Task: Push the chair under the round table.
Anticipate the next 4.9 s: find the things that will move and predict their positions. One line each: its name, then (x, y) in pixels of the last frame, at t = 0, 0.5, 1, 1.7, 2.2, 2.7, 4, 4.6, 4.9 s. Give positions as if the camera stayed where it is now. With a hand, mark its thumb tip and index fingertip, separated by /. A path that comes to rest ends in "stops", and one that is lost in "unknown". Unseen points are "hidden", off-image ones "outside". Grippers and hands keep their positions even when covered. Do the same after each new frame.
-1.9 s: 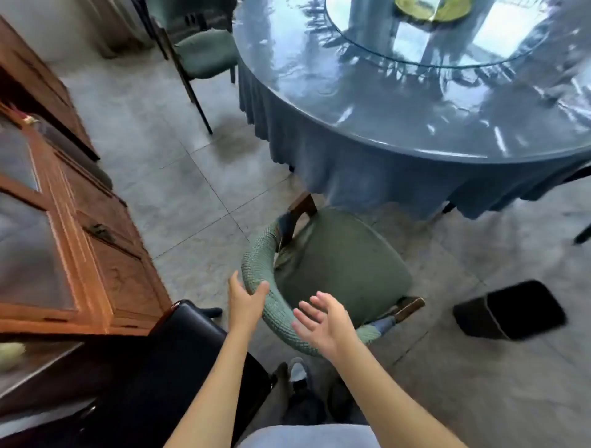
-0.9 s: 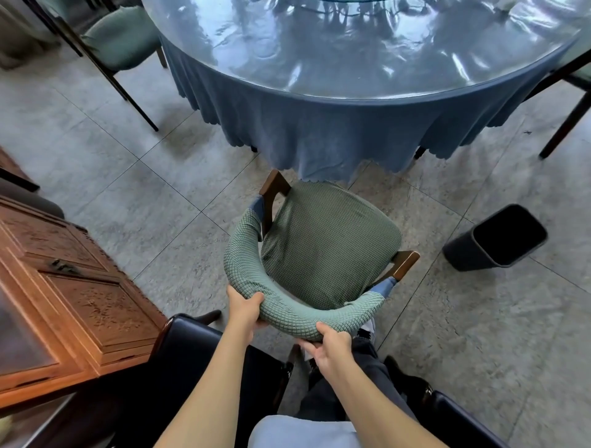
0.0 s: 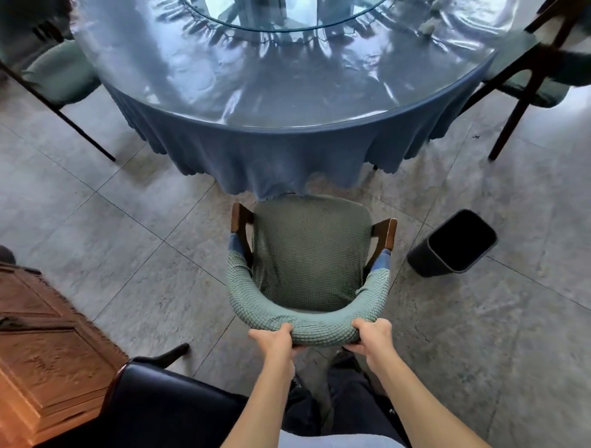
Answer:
green padded wooden armchair: (308, 272) (323, 245) (319, 220) (307, 198) (307, 192) (310, 191) (303, 192) stops
left hand: (290, 329)/(269, 325) (324, 293)/(302, 293) (317, 250)/(298, 252) (301, 190)/(282, 198) (299, 165)/(280, 176) (295, 148)/(277, 161) (290, 50)/(268, 23) (254, 6)/outside (187, 11)/outside
right hand: (351, 324)/(356, 323) (380, 279)/(384, 278) (371, 239)/(376, 237) (350, 183)/(353, 183) (345, 156)/(355, 160) (343, 138)/(353, 143) (334, 41)/(337, 13) (291, 5)/outside (221, 14)/outside

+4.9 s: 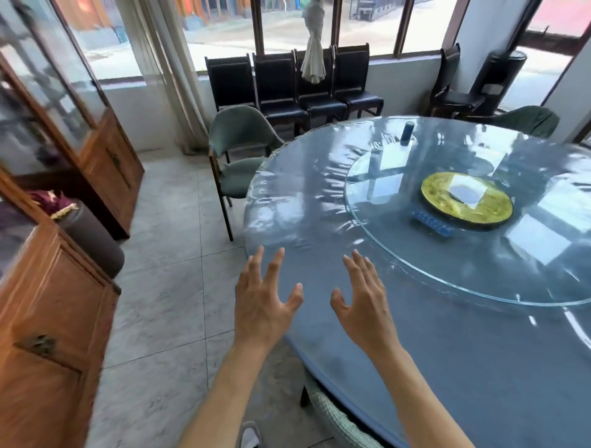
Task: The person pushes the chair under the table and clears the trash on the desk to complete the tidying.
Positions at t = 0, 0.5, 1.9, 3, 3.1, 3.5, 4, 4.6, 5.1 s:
left hand: (299, 284)/(279, 249) (172, 219)/(157, 198) (124, 109)/(115, 101) (157, 71)/(155, 66) (163, 70)/(161, 66) (188, 67)/(189, 62) (231, 69)/(237, 65) (251, 81)/(260, 79) (243, 92)/(251, 93)
right hand: (336, 292)/(347, 258) (205, 217)/(212, 192) (139, 111)/(142, 100) (168, 77)/(173, 70) (173, 76)/(178, 70) (195, 68)/(202, 64) (234, 71)/(242, 68) (245, 84)/(249, 85) (229, 93)/(227, 95)

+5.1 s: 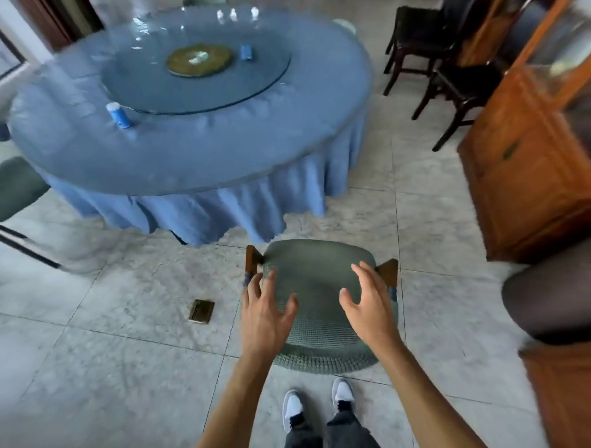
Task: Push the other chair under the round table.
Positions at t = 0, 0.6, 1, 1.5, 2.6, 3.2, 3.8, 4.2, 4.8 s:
green padded wooden armchair: (319, 305) (317, 311) (318, 311) (314, 309) (316, 294) (309, 286) (290, 246) (280, 228) (278, 212)
left hand: (294, 296)/(275, 272) (289, 345)/(253, 330) (283, 351)/(254, 331) (284, 353)/(256, 336) (322, 331)/(303, 334) (305, 329)/(285, 325) (283, 269)/(266, 268) (271, 236)/(255, 237) (258, 202)/(245, 206)
right hand: (343, 291)/(353, 267) (356, 347)/(372, 349) (355, 355)/(367, 349) (359, 345)/(367, 337) (372, 305)/(377, 299) (361, 301)/(366, 293) (333, 244)/(336, 240) (316, 217)/(320, 214) (301, 187)/(305, 185)

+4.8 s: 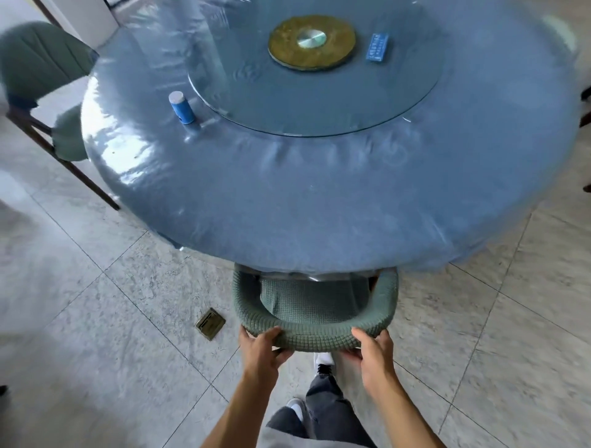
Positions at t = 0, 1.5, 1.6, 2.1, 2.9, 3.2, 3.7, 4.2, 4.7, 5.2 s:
green padded wooden armchair: (315, 309) (319, 286) (320, 286) (319, 295) stops
left hand: (279, 331)/(262, 322) (283, 288)/(261, 280) (279, 290)/(261, 283) (275, 237)/(260, 218) (72, 225)/(32, 204) outside outside outside outside outside
right hand: (351, 332)/(360, 323) (360, 281)/(362, 279) (366, 283)/(368, 283) (351, 228)/(357, 208) (122, 195)/(120, 163) outside outside outside outside outside

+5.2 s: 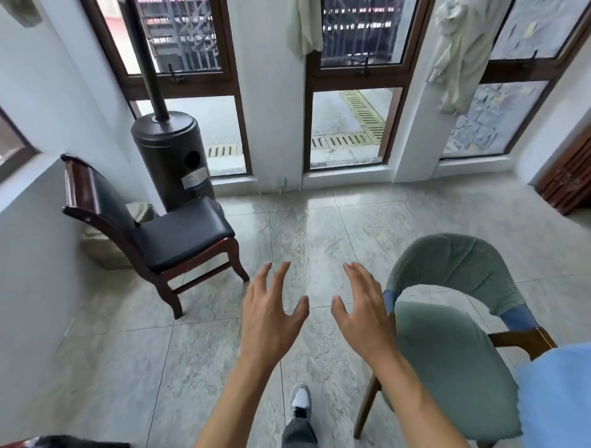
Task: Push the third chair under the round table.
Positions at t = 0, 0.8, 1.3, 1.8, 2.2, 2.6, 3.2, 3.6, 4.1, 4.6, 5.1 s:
green padded wooden armchair: (457, 337) (457, 337) (457, 337) (457, 337) (457, 337) (457, 337) (457, 337) (457, 337) (439, 307) (439, 309) (456, 306)
left hand: (306, 298)/(288, 262) (322, 162)/(315, 143) (352, 132)/(352, 116) (405, 134)/(410, 119) (477, 151)/(491, 137) (539, 183)/(567, 173) (538, 228)/(572, 236) (489, 248)/(518, 256) (474, 250)/(486, 257) (473, 247)/(484, 258) (469, 240)/(481, 246)
right hand: (336, 297)/(345, 266) (346, 166)/(355, 150) (369, 138)/(382, 128) (420, 143)/(439, 135) (492, 163)/(519, 161) (543, 205)/(576, 211) (514, 234)/(519, 252) (440, 244)/(424, 256) (430, 244)/(417, 249) (425, 244)/(418, 249) (431, 249)/(426, 257)

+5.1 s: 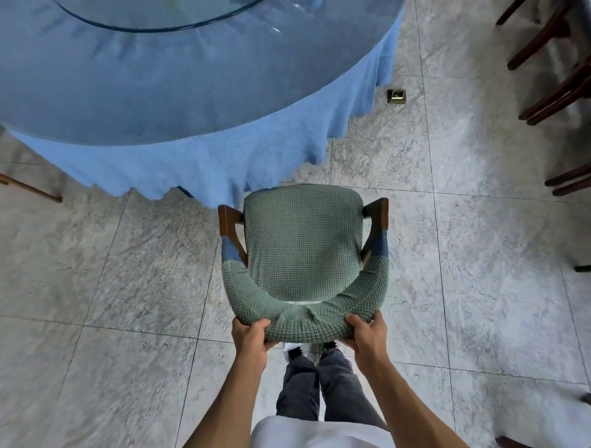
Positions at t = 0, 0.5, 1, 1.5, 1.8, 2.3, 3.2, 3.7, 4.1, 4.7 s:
green padded wooden armchair: (305, 266) (283, 265) (286, 264) (285, 250) (276, 227) (259, 189) (252, 150) (253, 139) (252, 136) (248, 124)
left hand: (271, 324)/(254, 312) (272, 330)/(254, 328) (275, 332)/(249, 327) (275, 314)/(248, 311) (268, 283)/(244, 281) (245, 231)/(225, 230) (230, 162)/(213, 167) (224, 142)/(206, 146) (222, 137)/(205, 140) (210, 118)/(195, 123)
right hand: (348, 319)/(358, 310) (343, 295)/(348, 286) (343, 296)/(348, 288) (341, 277)/(344, 272) (331, 247)/(334, 243) (306, 201)/(310, 199) (289, 142)/(291, 139) (281, 123)/(282, 121) (278, 118)/(281, 116) (279, 106)/(279, 103)

